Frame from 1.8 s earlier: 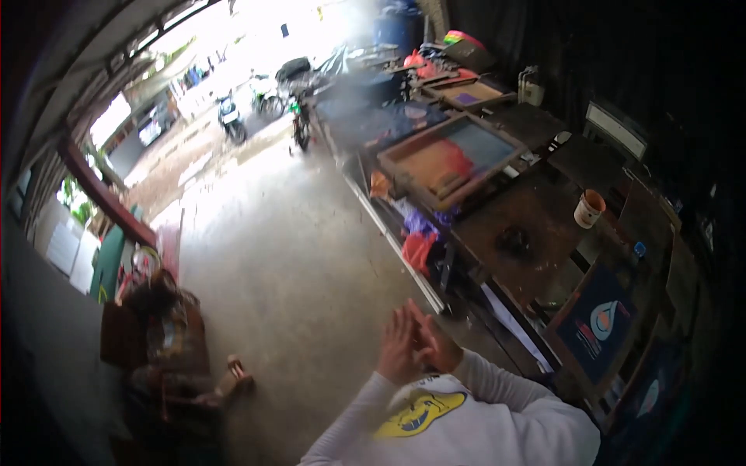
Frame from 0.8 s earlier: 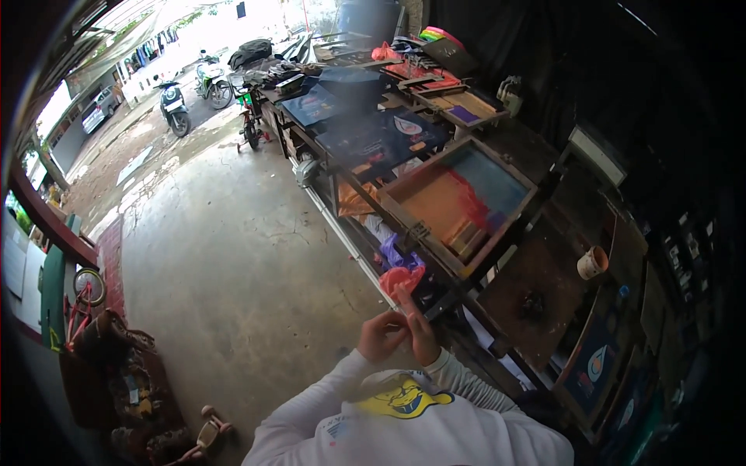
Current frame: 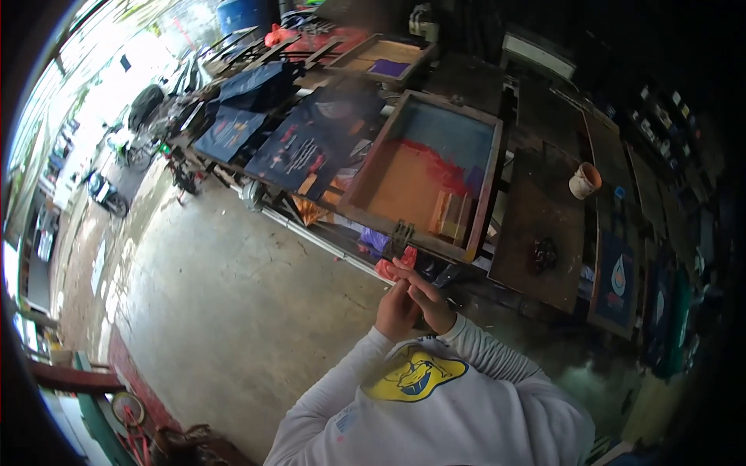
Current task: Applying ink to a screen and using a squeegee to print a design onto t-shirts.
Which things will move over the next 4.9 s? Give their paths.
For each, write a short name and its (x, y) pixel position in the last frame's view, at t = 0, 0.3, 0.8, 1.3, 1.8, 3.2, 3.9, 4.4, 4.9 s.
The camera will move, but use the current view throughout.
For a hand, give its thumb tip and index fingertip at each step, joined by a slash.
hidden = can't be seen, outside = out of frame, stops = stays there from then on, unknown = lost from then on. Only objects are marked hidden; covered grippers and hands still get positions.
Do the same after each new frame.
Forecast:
wooden screen printing frame: (427, 171) (427, 171) (427, 171) (434, 185) (437, 186) (433, 180) (456, 149) (498, 205) (550, 295)
left hand: (418, 299)/(414, 284) (433, 270)/(436, 245) (405, 225)/(413, 219) (376, 165)/(369, 162) (380, 166)/(374, 170) (374, 167)/(362, 179) (381, 124)/(371, 138) (440, 137)/(425, 138) (519, 222)/(505, 212)
right hand: (414, 289)/(392, 269) (435, 228)/(421, 216) (458, 199)/(447, 196) (446, 235)/(440, 233) (455, 240)/(454, 239) (483, 207)/(482, 218) (509, 193)/(515, 204) (530, 283)/(523, 274) (523, 392)/(520, 381)

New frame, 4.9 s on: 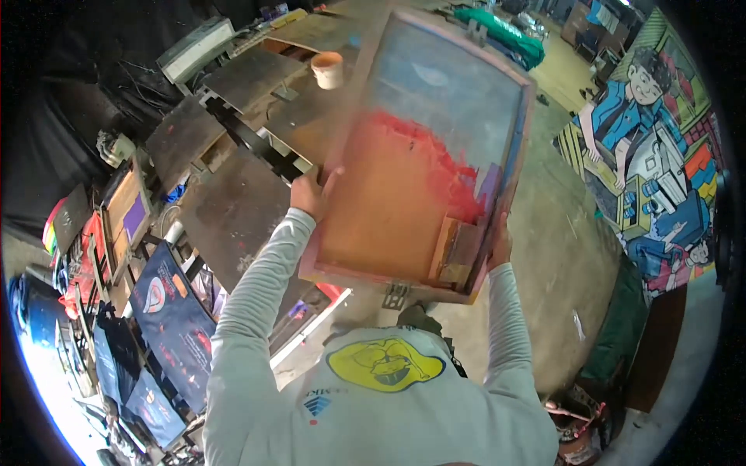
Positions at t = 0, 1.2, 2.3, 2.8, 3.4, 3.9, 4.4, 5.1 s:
wooden screen printing frame: (420, 157) (538, 116) (463, 51) (447, 54) (426, 57) (419, 57) (417, 69) (418, 79)
left hand: (338, 170)/(321, 179) (478, 100)/(462, 102) (426, 68)/(417, 79) (427, 77)/(420, 89) (405, 81)/(399, 99) (396, 80)/(389, 98) (394, 92)/(389, 111) (395, 106)/(393, 125)
right hand: (503, 215)/(490, 213) (588, 172)/(577, 170) (515, 70)/(509, 73) (487, 50)/(479, 56) (460, 45)/(457, 55) (456, 44)/(453, 56) (448, 53)/(451, 62) (448, 62)/(454, 71)

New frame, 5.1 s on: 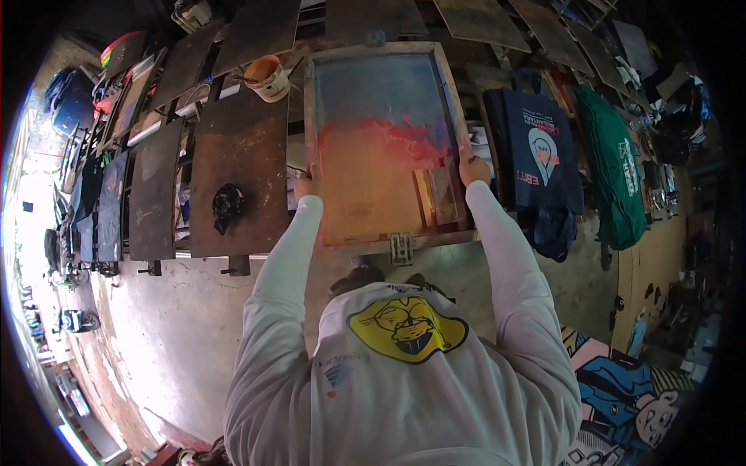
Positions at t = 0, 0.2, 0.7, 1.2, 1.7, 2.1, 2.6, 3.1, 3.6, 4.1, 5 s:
left hand: (314, 163)/(308, 179) (315, 163)/(310, 179) (315, 164)/(311, 179) (319, 166)/(312, 179) (318, 166)/(313, 179) (318, 167)/(305, 162) (442, 186)/(441, 183) (414, 231)/(411, 226) (448, 276)/(450, 263) (331, 279)/(327, 261) (510, 292)/(507, 278)
right hand: (461, 147)/(472, 162) (461, 148)/(473, 164) (462, 151)/(473, 167) (463, 152)/(474, 166) (463, 153)/(475, 168) (481, 169)/(480, 173) (458, 404)/(462, 380) (509, 461)/(519, 463) (429, 278)/(424, 265) (406, 320)/(408, 306) (547, 329)/(541, 317)

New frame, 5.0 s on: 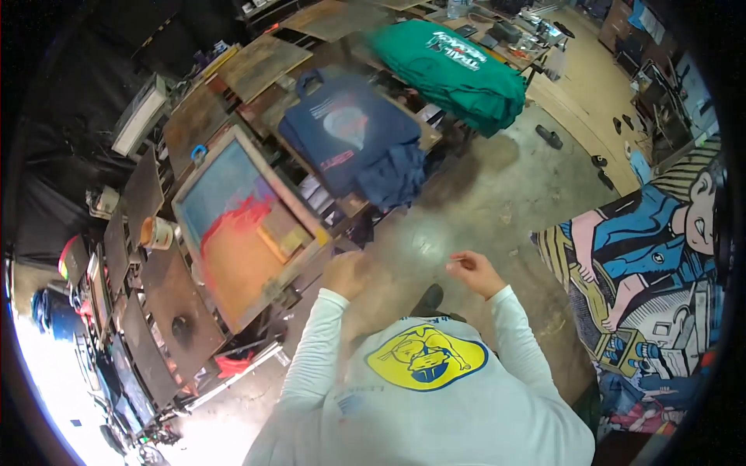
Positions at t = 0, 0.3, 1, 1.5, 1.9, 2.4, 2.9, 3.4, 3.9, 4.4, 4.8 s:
left hand: (374, 265)/(372, 253) (392, 219)/(391, 210) (348, 175)/(315, 178) (353, 180)/(320, 179) (360, 211)/(342, 214) (356, 263)/(338, 251) (322, 367)/(294, 364) (289, 380)/(270, 374) (227, 397)/(225, 392) (160, 300)/(160, 298) (173, 241)/(161, 244)
right hand: (452, 267)/(445, 258) (473, 228)/(468, 227) (407, 128)/(411, 111) (389, 131)/(377, 107) (382, 131)/(376, 105) (377, 260)/(334, 251) (262, 354)/(266, 363) (225, 346)/(240, 366) (192, 323)/(199, 340) (211, 293)/(210, 301) (232, 304)/(230, 307)

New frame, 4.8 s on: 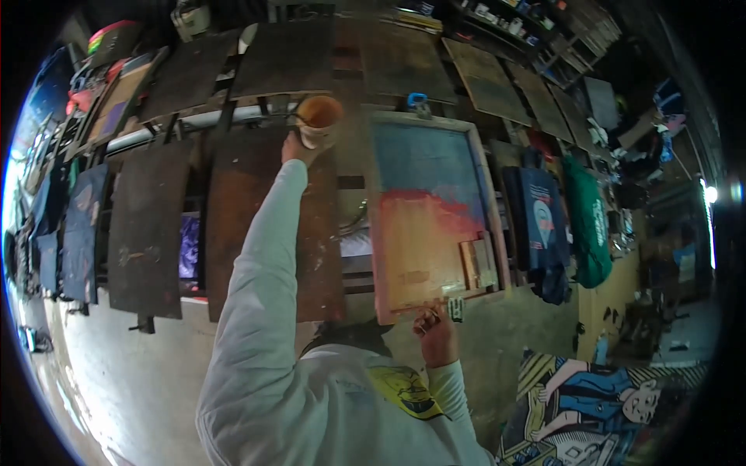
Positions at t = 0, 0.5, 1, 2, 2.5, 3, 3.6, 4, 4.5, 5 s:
white tub of orange ink: (318, 121) (318, 126) (379, 261) (460, 341) (438, 389) (396, 448) (388, 455) (404, 428) (448, 369) (469, 345)
ink spatula with dark handle: (297, 116) (302, 126) (361, 264) (515, 353) (479, 401) outside outside outside (508, 409) (534, 377)
left hand: (323, 147)/(294, 130) (331, 147)/(303, 126) (374, 288)/(354, 236) (437, 348)/(416, 329) (420, 391)/(392, 377) (385, 436)/(354, 438) (382, 439)/(345, 447) (396, 416)/(362, 419) (433, 367)/(405, 359) (452, 349)/(429, 332)
right hand: (442, 307)/(429, 306) (442, 313)/(433, 311) (433, 308)/(434, 284) (484, 332)/(483, 325) (469, 370)/(460, 368) (434, 433)/(429, 429) (423, 453)/(418, 450) (435, 434)/(431, 432) (479, 373)/(478, 370) (497, 350)/(495, 347)

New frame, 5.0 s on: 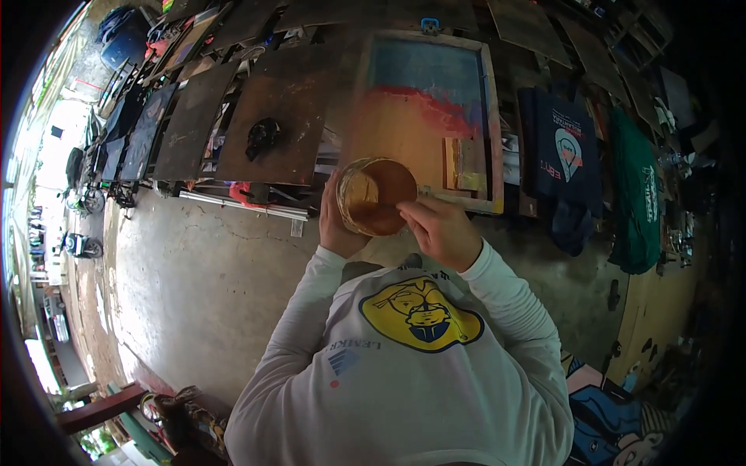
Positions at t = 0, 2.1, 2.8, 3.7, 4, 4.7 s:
white tub of orange ink: (378, 197) (353, 181) (393, 150) (340, 129) (333, 123) (326, 118)
ink spatula with dark handle: (393, 209) (386, 201) (430, 161) (399, 161) (425, 185) (403, 183)
left hand: (383, 222)/(341, 174) (344, 211)/(333, 151) (398, 179)/(362, 132) (341, 156)/(318, 113) (332, 151)/(319, 109) (324, 145)/(313, 105)
right hand: (411, 213)/(405, 203) (425, 223)/(409, 226) (468, 179)/(453, 187) (416, 177)/(405, 176) (434, 200)/(433, 197) (413, 201)/(415, 197)

